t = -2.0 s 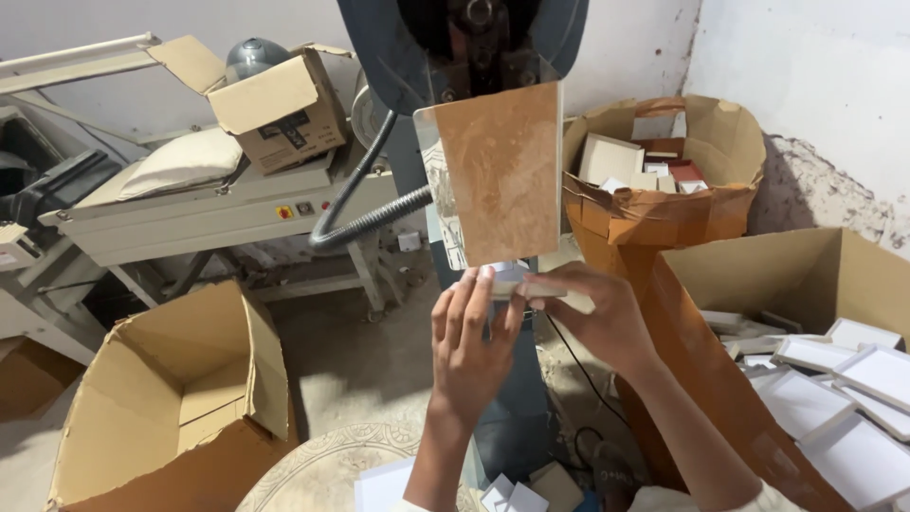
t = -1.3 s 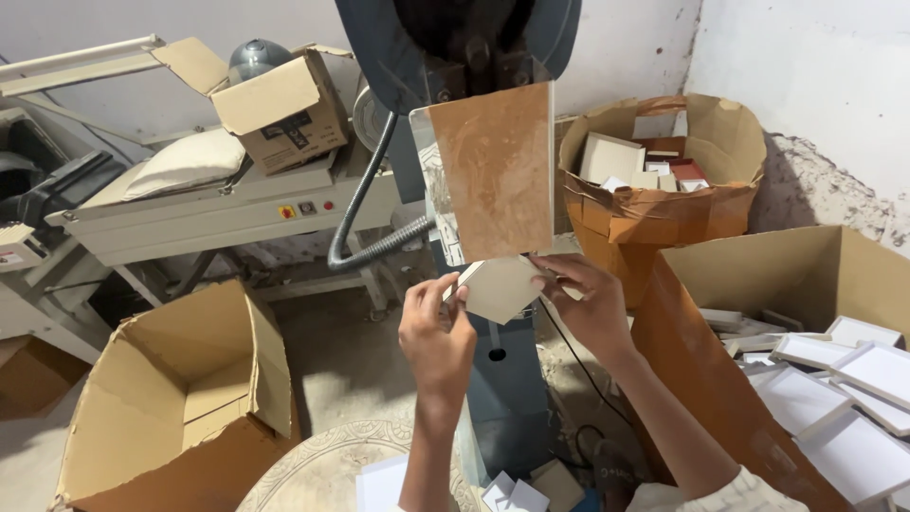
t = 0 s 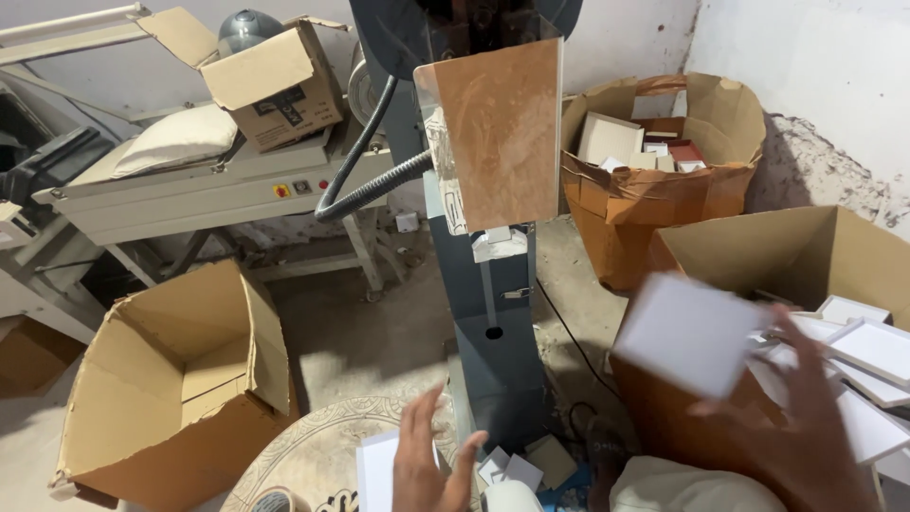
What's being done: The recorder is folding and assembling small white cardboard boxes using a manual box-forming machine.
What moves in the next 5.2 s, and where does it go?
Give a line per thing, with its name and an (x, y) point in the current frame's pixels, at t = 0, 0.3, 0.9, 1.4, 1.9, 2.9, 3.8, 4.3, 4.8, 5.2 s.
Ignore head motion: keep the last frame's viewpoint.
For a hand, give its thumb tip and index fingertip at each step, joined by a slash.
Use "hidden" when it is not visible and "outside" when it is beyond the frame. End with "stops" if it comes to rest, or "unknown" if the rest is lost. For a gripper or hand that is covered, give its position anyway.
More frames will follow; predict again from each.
small white cardboard box: (687, 334) (750, 345) stops
small white cardboard box: (381, 472) (392, 464) (496, 311) (486, 253) (494, 241) (490, 249) (498, 241) (487, 255) (502, 294) (516, 347)
left hand: (480, 438)/(436, 387) (432, 476)/(425, 472) (465, 329)/(451, 307) (444, 276)/(454, 241) (466, 265)/(478, 245) (458, 262)/(463, 241) (470, 267)/(482, 248) (451, 265)/(450, 242) (485, 343)/(446, 261) (497, 425)/(450, 311)
right hand: (698, 416)/(761, 320) (806, 471)/(836, 418) (538, 328)/(537, 288) (529, 262)/(517, 231) (528, 255)/(528, 218) (533, 247)/(537, 223) (526, 259)/(529, 225) (526, 259)/(521, 228) (547, 334)/(531, 319) (577, 407)/(578, 283)

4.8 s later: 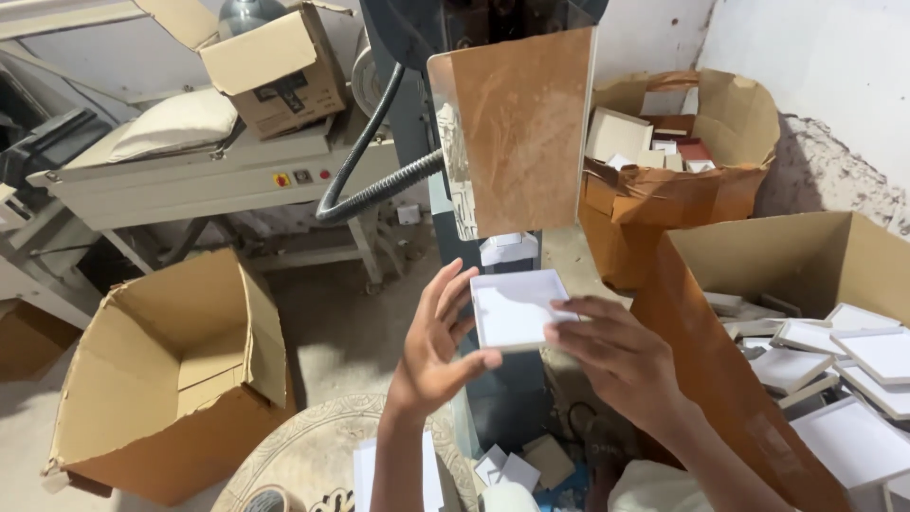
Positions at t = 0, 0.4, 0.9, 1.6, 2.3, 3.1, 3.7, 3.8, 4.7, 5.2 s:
small white cardboard box: (522, 309) (540, 370) (871, 400) (861, 393) stops
small white cardboard box: (370, 472) (370, 472) (390, 473) (522, 369) (507, 263) (504, 259) stops
left hand: (499, 359)/(456, 265) (513, 452)/(462, 323) (432, 485)/(424, 477) (493, 371)/(482, 355) (470, 264)/(472, 240) (456, 272)/(462, 242) (455, 279)/(467, 247) (450, 280)/(460, 247) (450, 280)/(457, 248) (461, 269)/(469, 241)
right hand: (565, 347)/(549, 332) (600, 431)/(601, 293) (806, 429)/(849, 405) (570, 370)/(559, 330) (547, 257)/(537, 231) (549, 257)/(537, 230) (544, 254)/(556, 214) (545, 252)/(550, 224) (547, 253)/(537, 233) (542, 253)/(541, 232)

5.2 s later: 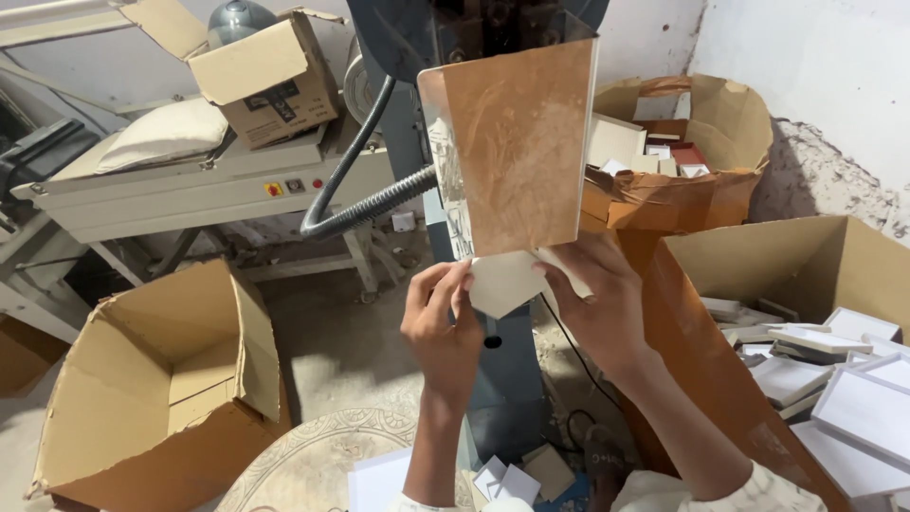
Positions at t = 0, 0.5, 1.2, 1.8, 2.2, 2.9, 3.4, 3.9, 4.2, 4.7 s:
small white cardboard box: (505, 282) (513, 289) (569, 414) outside (868, 464) stops
small white cardboard box: (377, 482) (377, 482) (377, 482) (377, 482) (394, 501) (517, 498) (534, 325) (518, 298) (524, 286) (521, 303)
left hand: (459, 289)/(466, 260) (470, 291)/(470, 265) (541, 486)/(488, 347) outside/(498, 450) (442, 509)/(431, 497) outside (481, 326)/(476, 305) (465, 294)/(476, 270) (493, 298)/(505, 282) (464, 299)/(469, 274)
right hand: (544, 272)/(543, 251) (549, 280)/(547, 253) (603, 463)/(604, 340) outside/(671, 438) outside/(804, 503) outside/(570, 441) (564, 316)/(568, 281) (551, 282)/(546, 256) (542, 296)/(539, 264) (554, 287)/(545, 259)

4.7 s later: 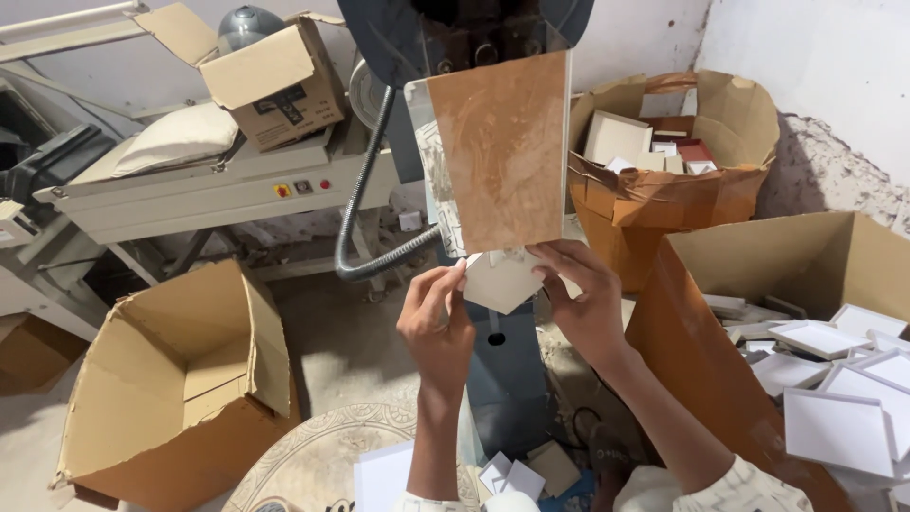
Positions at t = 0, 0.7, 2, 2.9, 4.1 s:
small white cardboard box: (502, 280) (501, 279) (504, 308) (566, 489) hidden
small white cardboard box: (384, 478) (384, 478) (384, 478) (384, 478) (532, 440)
left hand: (456, 283)/(459, 258) (457, 287)/(457, 259) (490, 331)/(445, 267) outside/(473, 371) (486, 450)/(487, 441)
right hand: (543, 272)/(532, 245) (540, 273)/(533, 247) (551, 312)/(537, 294) (619, 498)/(615, 336) (563, 443)/(553, 397)

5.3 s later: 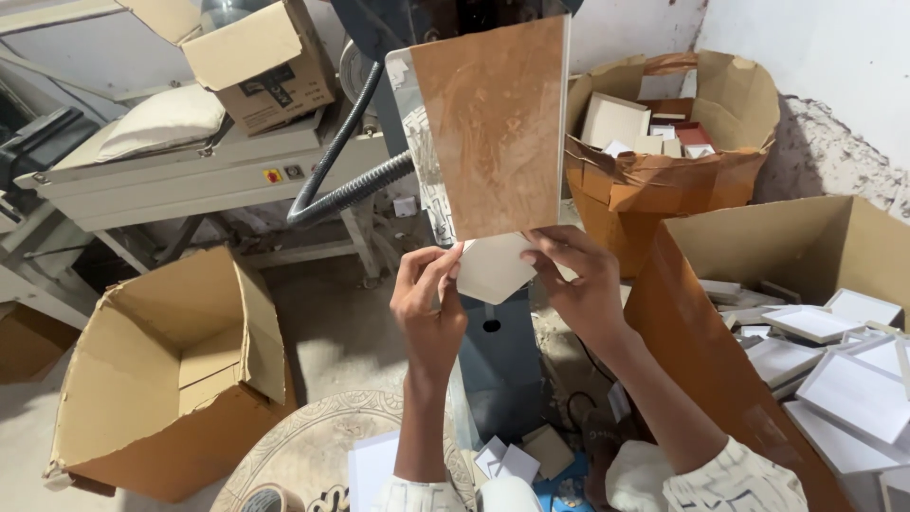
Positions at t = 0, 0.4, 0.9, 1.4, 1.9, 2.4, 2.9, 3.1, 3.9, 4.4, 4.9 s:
small white cardboard box: (495, 266) (499, 271) (494, 272) (509, 263) (487, 271) (489, 279) (498, 275) (500, 283) (570, 398) outside outside
small white cardboard box: (374, 471) (374, 471) (374, 471) (374, 471) (374, 471) (374, 471) (374, 471) (374, 471) (374, 471) (395, 464) (470, 431)
left hand: (448, 270)/(456, 243) (450, 278)/(459, 249) (444, 276)/(445, 255) (464, 286)/(481, 267) (436, 279)/(438, 258) (443, 289)/(445, 256) (453, 284)/(450, 262) (469, 302)/(440, 268) (552, 485)/(503, 350) (438, 478)/(414, 481) (452, 456)/(449, 457)
right hand: (534, 259)/(529, 238) (530, 265)/(528, 236) (536, 262)/(526, 240) (528, 270)/(528, 238) (531, 262)/(522, 234) (533, 266)/(531, 238) (540, 263)/(535, 238) (555, 301)/(544, 278) (622, 463)/(612, 329) (811, 435)/(899, 396) (609, 421)/(614, 374)

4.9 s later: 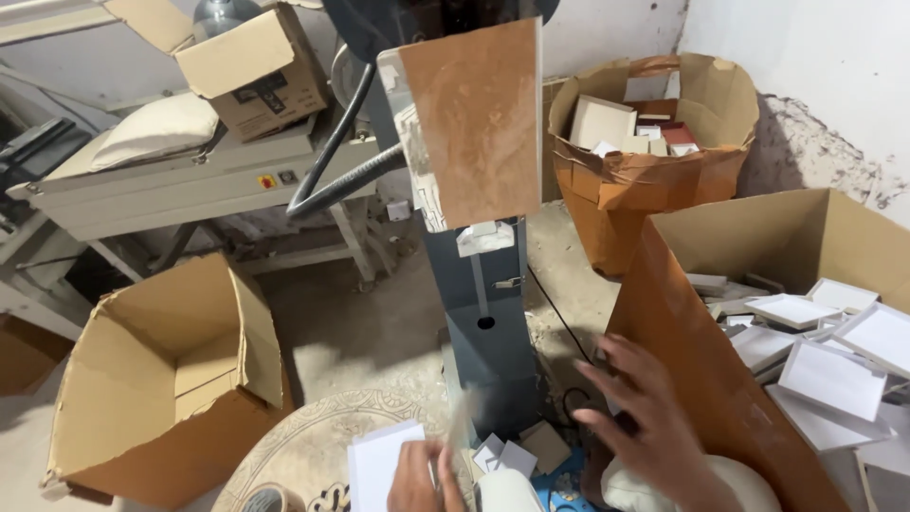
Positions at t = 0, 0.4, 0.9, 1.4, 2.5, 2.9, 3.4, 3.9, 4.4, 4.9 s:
small white cardboard box: (458, 424) (486, 262) (479, 256) (478, 255) (482, 264) (497, 256) (485, 269) (497, 325) (533, 404) (570, 415)
left hand: (441, 449)/(439, 451) (443, 266)/(439, 241) (430, 270)/(441, 237) (437, 262)/(438, 239) (441, 268)/(439, 245) (457, 277)/(470, 253) (441, 275)/(443, 249) (481, 388)/(422, 278) (506, 503)/(440, 349) (514, 486)/(437, 370)
right hand: (588, 407)/(590, 361) (528, 264)/(526, 220) (523, 253)/(513, 222) (521, 249)/(516, 224) (520, 256)/(510, 229) (518, 268)/(515, 238) (521, 258)/(517, 232) (534, 364)/(522, 354) (577, 476)/(583, 322) (623, 495)/(625, 341)

